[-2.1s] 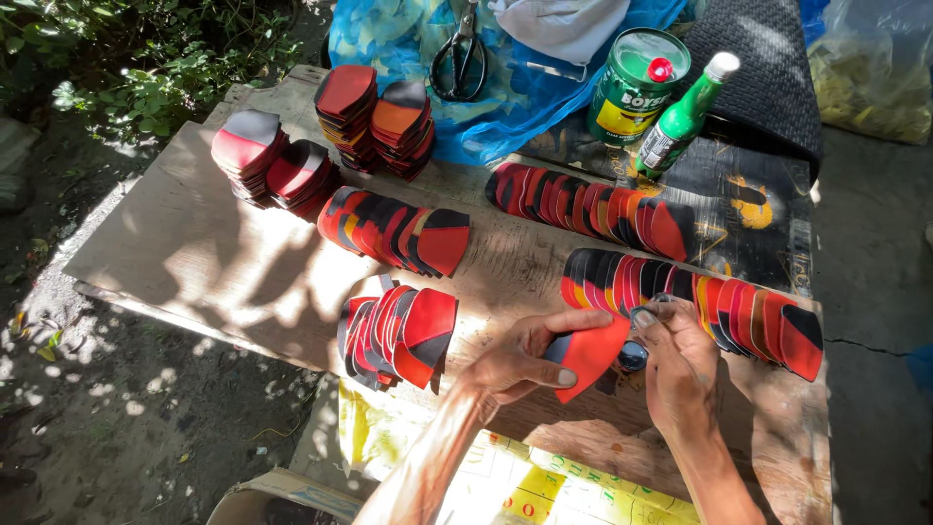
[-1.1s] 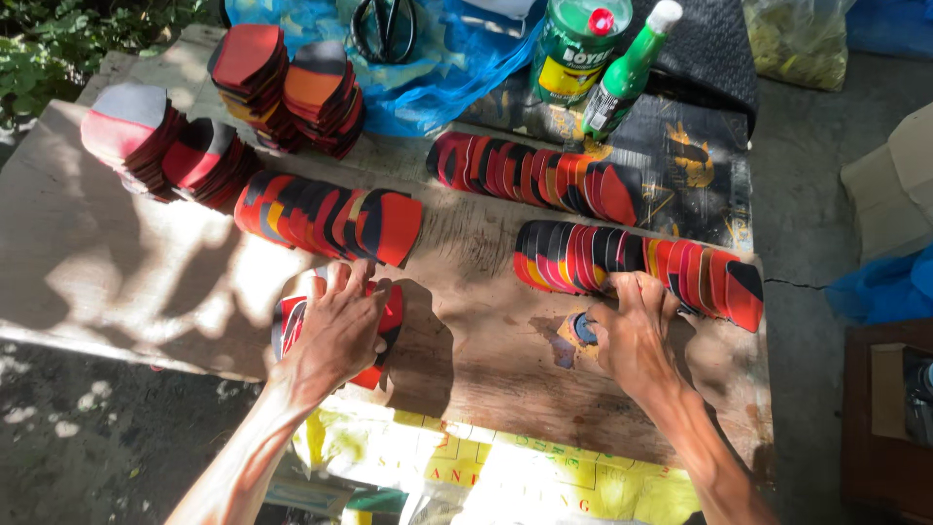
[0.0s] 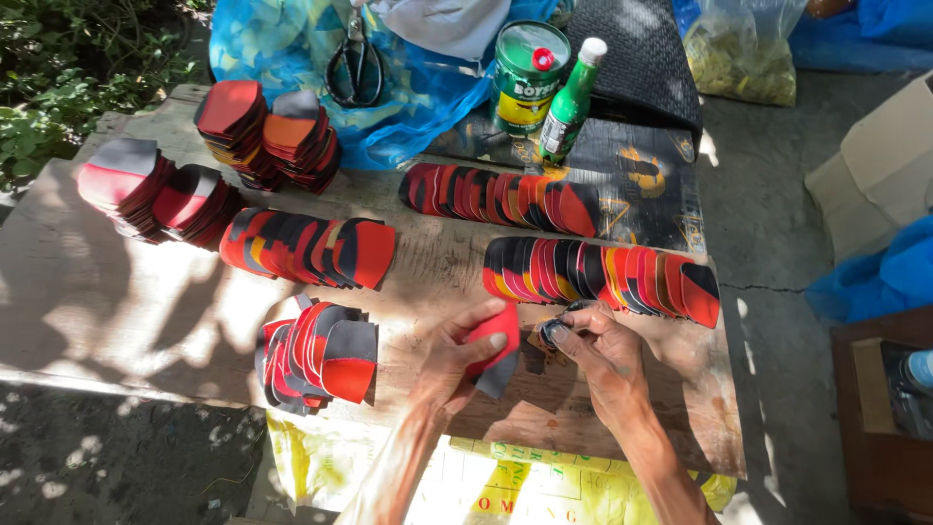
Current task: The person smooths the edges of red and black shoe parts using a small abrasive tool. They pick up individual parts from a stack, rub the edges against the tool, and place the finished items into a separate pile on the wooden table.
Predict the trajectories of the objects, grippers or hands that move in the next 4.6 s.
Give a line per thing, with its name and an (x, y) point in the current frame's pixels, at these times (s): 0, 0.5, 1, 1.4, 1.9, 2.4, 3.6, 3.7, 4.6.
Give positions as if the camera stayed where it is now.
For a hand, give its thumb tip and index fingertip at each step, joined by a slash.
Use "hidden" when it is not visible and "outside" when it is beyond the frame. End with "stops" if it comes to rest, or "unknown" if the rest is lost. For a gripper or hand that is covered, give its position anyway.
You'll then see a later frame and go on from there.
red shoe part with black corner: (494, 347) (508, 362) (504, 361) (505, 346) (499, 326) (503, 317) (498, 306) (503, 312) (498, 325)
small gray abrasive pad: (566, 321) (561, 312) (555, 313) (546, 322) (541, 318) (543, 311) (545, 316) (552, 304) (553, 307)
left hand: (501, 340)/(501, 306) (517, 357)/(527, 316) (514, 357)/(527, 314) (512, 350)/(522, 301) (510, 343)/(515, 279) (510, 338)/(515, 272) (512, 329)/(508, 258) (515, 339)/(514, 264) (509, 333)/(511, 273)
right hand: (558, 336)/(556, 328) (555, 318)/(551, 314) (554, 320)/(549, 312) (542, 344)/(538, 338) (541, 335)/(535, 330) (541, 323)/(540, 320) (534, 327)/(534, 322) (542, 314)/(539, 312) (552, 321)/(552, 313)

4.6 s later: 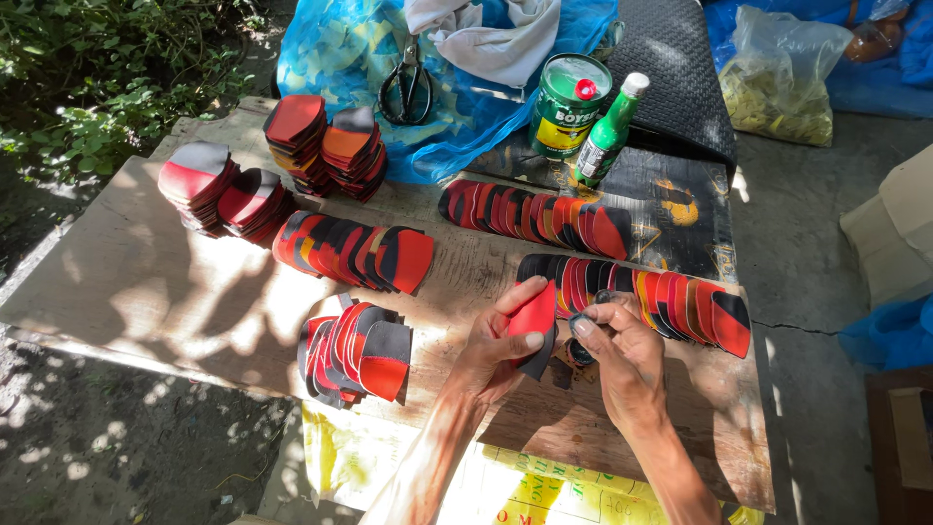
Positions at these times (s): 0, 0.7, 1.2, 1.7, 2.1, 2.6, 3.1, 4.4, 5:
red shoe part with black corner: (532, 327) (545, 354) (544, 356) (539, 348) (532, 327) (414, 262) (416, 270) (413, 257) (413, 257)
half black, half red shoe part: (383, 359) (383, 359) (383, 359) (383, 359) (383, 359) hidden hidden (462, 361) (527, 353)
small gray abrasive pad: (583, 318) (595, 306) (596, 305) (602, 305) (567, 332) (581, 346) (608, 335) (613, 318) (568, 339)
left hand: (539, 339)/(542, 282) (548, 372)/(564, 310) (546, 375)/(567, 315) (540, 364)/(559, 307) (537, 342)/(546, 286) (407, 267)/(411, 235) (394, 303)/(411, 263) (479, 352)/(469, 326) (534, 354)/(541, 321)
right hand: (581, 331)/(581, 324) (595, 312)/(594, 302) (591, 314)/(590, 306) (596, 314)/(595, 303) (575, 341)/(566, 333) (567, 361)/(573, 352) (596, 349)/(598, 341) (592, 342)/(598, 328) (567, 350)/(565, 343)

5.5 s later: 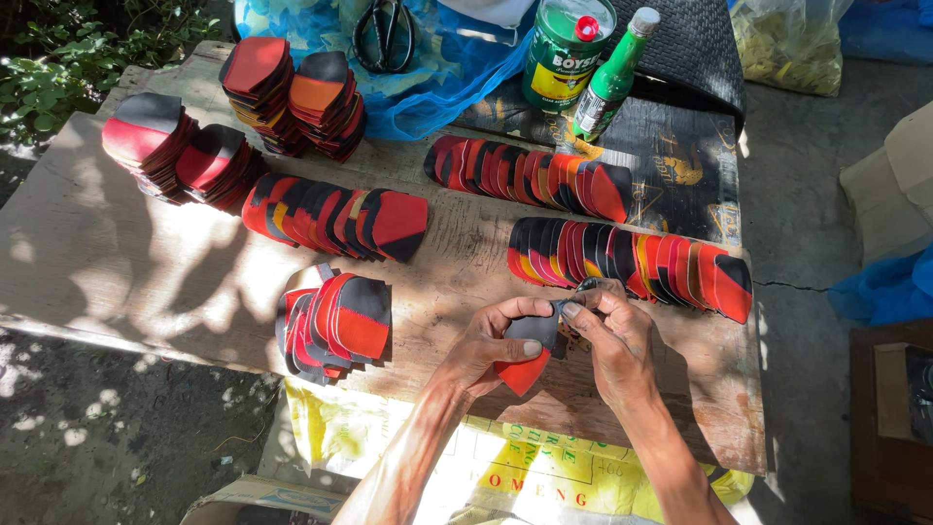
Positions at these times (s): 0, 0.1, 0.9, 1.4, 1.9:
half black, half red shoe part: (528, 349) (524, 353) (520, 320) (524, 313) (522, 299)
small gray abrasive pad: (577, 302) (577, 302) (558, 317) (570, 301) (558, 316)
left hand: (536, 349)/(544, 312) (532, 354)/(543, 316) (530, 326)/(536, 282) (533, 334)/(537, 271) (532, 323)/(529, 256)
right hand: (571, 311)/(567, 306) (574, 304)/(569, 300) (556, 328)/(558, 322) (560, 314)/(560, 312) (555, 325)/(558, 316)

